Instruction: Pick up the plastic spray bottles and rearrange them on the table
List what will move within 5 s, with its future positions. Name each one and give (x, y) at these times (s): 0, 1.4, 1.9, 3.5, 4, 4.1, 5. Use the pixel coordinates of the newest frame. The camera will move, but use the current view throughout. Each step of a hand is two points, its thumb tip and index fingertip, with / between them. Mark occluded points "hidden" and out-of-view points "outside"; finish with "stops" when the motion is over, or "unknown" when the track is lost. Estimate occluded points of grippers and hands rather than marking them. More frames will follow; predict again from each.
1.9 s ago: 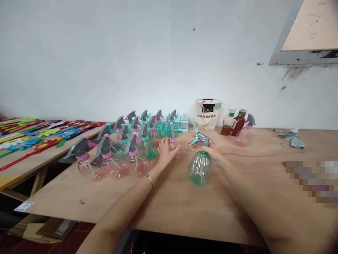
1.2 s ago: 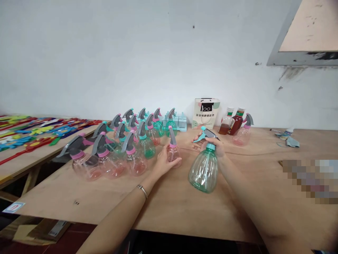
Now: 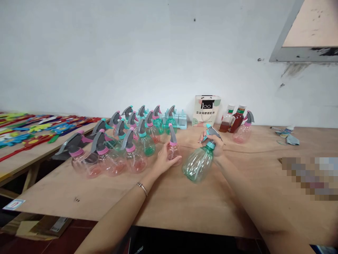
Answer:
green spray bottle with teal collar: (201, 157) (230, 141) (252, 142) (256, 140) stops
pink spray bottle: (173, 147) (173, 147) (173, 147) (192, 159) stops
green spray bottle with teal collar: (170, 119) (170, 119) (170, 119) (170, 120) (176, 128) (176, 130) (171, 151)
left hand: (180, 157)/(171, 142) (180, 157)/(172, 141) (180, 157)/(171, 142) (175, 125)/(168, 120) (179, 126)/(173, 123) unknown
right hand: (206, 136)/(206, 135) (225, 127)/(226, 125) (251, 133)/(258, 132) (187, 154)/(179, 138) (188, 151)/(184, 144) (188, 149)/(184, 138) (193, 142)/(190, 138)

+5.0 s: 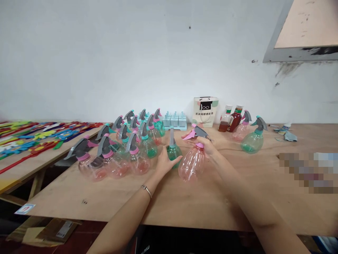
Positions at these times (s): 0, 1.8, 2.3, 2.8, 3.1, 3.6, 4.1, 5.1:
pink spray bottle: (193, 157) (231, 153) (271, 154) (268, 153) stops
green spray bottle with teal collar: (173, 152) (174, 152) (173, 151) (176, 152) (183, 153) (187, 156) stops
pink spray bottle: (137, 157) (137, 157) (137, 157) (137, 157) (137, 157) (137, 157) (138, 158) (168, 150)
left hand: (181, 157)/(171, 146) (181, 156)/(171, 146) (180, 157)/(171, 146) (182, 158)/(173, 147) (187, 161)/(180, 146) (159, 151)/(146, 141) (141, 142)/(137, 145) (175, 151)/(171, 148)
right hand: (193, 142)/(191, 138) (228, 134)/(226, 129) (274, 140)/(274, 138) (278, 139)/(299, 136) (195, 149)/(199, 135) (182, 146)/(180, 135) (190, 141)/(186, 135) (195, 136)/(193, 132)

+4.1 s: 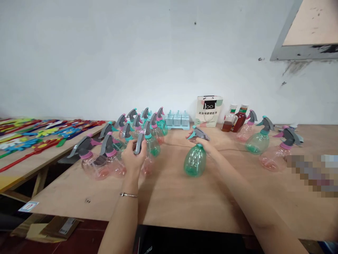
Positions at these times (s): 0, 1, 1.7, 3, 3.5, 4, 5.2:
green spray bottle with teal collar: (196, 156) (196, 157) (196, 156) (217, 141) (224, 133) (229, 126) (227, 128)
pink spray bottle: (142, 157) (172, 150) (172, 150) (172, 150) (172, 149) (173, 150) (194, 159)
left hand: (144, 142)/(140, 144) (178, 150)/(174, 148) (178, 150)/(174, 149) (178, 150)/(174, 147) (178, 151)/(174, 148) (180, 152)/(176, 149) (161, 146)/(147, 138)
right hand: (194, 141)/(190, 134) (200, 136)/(198, 132) (199, 137)/(196, 132) (216, 130)/(222, 126) unknown

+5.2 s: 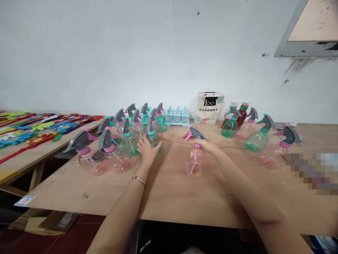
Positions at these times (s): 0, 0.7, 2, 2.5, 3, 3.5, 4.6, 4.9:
pink spray bottle: (195, 155) (198, 151) (197, 153) (200, 150) (232, 136) (240, 134) stops
green spray bottle with teal collar: (153, 138) (171, 143) (171, 144) (171, 143) (172, 144) (172, 144) (192, 152) (192, 153)
left hand: (161, 142)/(147, 134) (178, 150)/(166, 138) (178, 150)/(167, 138) (178, 150)/(167, 138) (178, 150)/(167, 138) (178, 150)/(167, 138) (180, 150)/(174, 139) (161, 127)/(148, 118)
right hand: (189, 141)/(186, 138) (197, 126)/(196, 129) (192, 128)/(192, 134) (197, 124)/(197, 130) (230, 120)/(231, 122) (235, 128)/(245, 125) (186, 141)/(186, 131) (191, 139)/(187, 133)

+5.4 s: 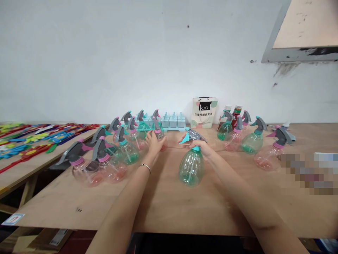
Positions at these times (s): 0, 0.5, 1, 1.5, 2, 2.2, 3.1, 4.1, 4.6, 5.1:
green spray bottle with teal collar: (192, 162) (193, 161) (192, 161) (190, 158) (190, 157) (191, 158) hidden (243, 150) stops
pink spray bottle: (159, 138) (166, 150) (166, 150) (166, 150) (166, 150) (166, 149) (167, 149) (182, 157) (186, 155) (188, 153)
green spray bottle with pink collar: (156, 121) (156, 121) (156, 121) (156, 121) (156, 121) (156, 121) (156, 121) (156, 121) (157, 127) (161, 139)
left hand: (164, 137)/(156, 130) (171, 151)/(164, 144) (171, 151)/(164, 143) (172, 152)/(164, 141) (172, 152)/(165, 141) (172, 152)/(165, 142) (172, 151)/(165, 143) (185, 164)/(179, 150) (158, 120)/(150, 112) (162, 134)/(162, 130)
right hand: (190, 145)/(185, 138) (191, 136)/(189, 138) stops

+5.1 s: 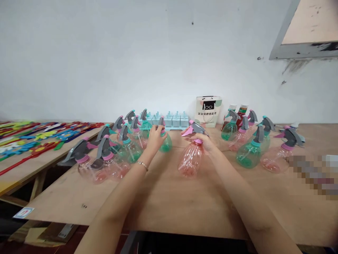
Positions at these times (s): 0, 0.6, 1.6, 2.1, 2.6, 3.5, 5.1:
pink spray bottle: (192, 153) (190, 157) (190, 162) (190, 161) (195, 156) (212, 128) (214, 127)
green spray bottle with pink collar: (165, 138) (166, 150) (168, 151) (168, 150) (168, 151) (169, 151) (185, 155)
left hand: (166, 133)/(165, 129) (170, 148)/(155, 136) (172, 150)/(166, 143) (172, 150)/(166, 143) (172, 150)/(166, 144) (173, 150)/(167, 144) (112, 150)/(89, 146)
right hand: (191, 137)/(185, 129) (191, 133)/(187, 130) (192, 127)/(189, 132) (192, 126)/(191, 133) (188, 130)/(189, 134) (205, 134)/(219, 128) (181, 142)/(178, 135)

